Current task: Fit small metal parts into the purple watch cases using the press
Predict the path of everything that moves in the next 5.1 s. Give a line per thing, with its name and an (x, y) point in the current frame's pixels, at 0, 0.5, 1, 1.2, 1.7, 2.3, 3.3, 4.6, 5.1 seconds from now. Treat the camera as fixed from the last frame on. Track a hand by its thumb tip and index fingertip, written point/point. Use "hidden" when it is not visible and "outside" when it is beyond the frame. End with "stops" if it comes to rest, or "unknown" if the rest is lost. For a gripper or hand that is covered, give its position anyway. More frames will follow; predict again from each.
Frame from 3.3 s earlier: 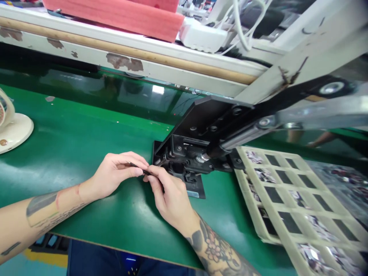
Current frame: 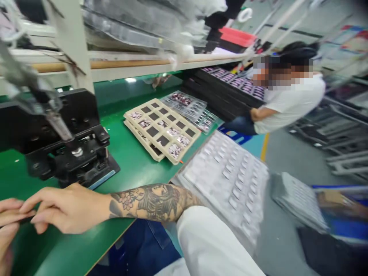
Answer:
thin black tweezers: (26, 220) (29, 215) (33, 211) (28, 211) (38, 205) (34, 209) (35, 216) (41, 196) (38, 208)

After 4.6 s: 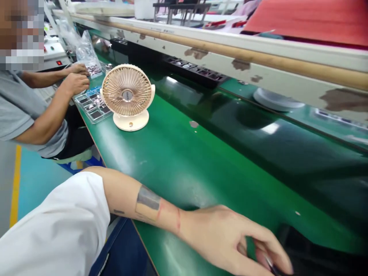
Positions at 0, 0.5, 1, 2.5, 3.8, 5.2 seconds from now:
thin black tweezers: (273, 268) outside outside outside outside outside
left hand: outside outside/(267, 271) outside/(258, 271) outside outside outside

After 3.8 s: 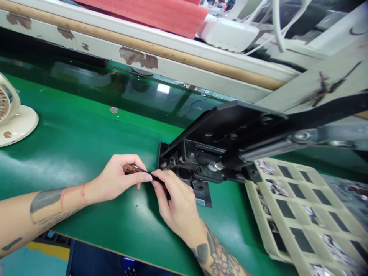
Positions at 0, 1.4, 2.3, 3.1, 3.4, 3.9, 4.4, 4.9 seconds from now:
thin black tweezers: (151, 176) (146, 183) (148, 177) (150, 179) (149, 177) (152, 178) (151, 179) (151, 175)
left hand: (154, 179)/(147, 176) (148, 187)/(150, 186) (147, 175)/(145, 180) (148, 174)/(145, 178) (147, 174)/(147, 177) (152, 175)/(146, 177) (150, 173)/(145, 178) (151, 176)/(147, 174)

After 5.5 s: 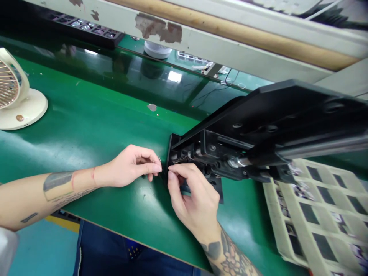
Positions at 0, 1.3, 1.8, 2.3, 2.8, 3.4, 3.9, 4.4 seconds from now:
thin black tweezers: (171, 171) (165, 173) (165, 173) (164, 170) stops
left hand: (165, 171)/(158, 174) (164, 170)/(165, 171) (166, 170)/(166, 170) (166, 169)/(161, 160) (161, 168)/(161, 166) (160, 170)/(155, 170) (158, 171)/(155, 172) (157, 170)/(156, 171)
right hand: (170, 174)/(167, 170) (165, 174)/(163, 175) (167, 174)/(164, 175) (165, 173)/(161, 167) (169, 175)/(158, 170) (169, 174)/(161, 168) stops

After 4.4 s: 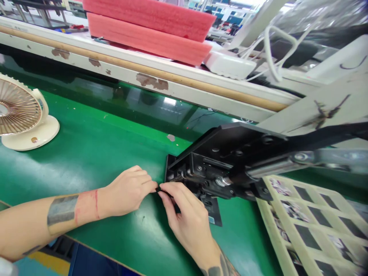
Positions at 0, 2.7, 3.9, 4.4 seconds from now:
left hand: (154, 189)/(154, 191) (158, 187)/(156, 182) (155, 189)/(155, 189) (150, 185)/(153, 191)
right hand: (164, 193)/(159, 188) (161, 190)/(159, 185) (160, 191)/(158, 188) (170, 204)/(155, 198)

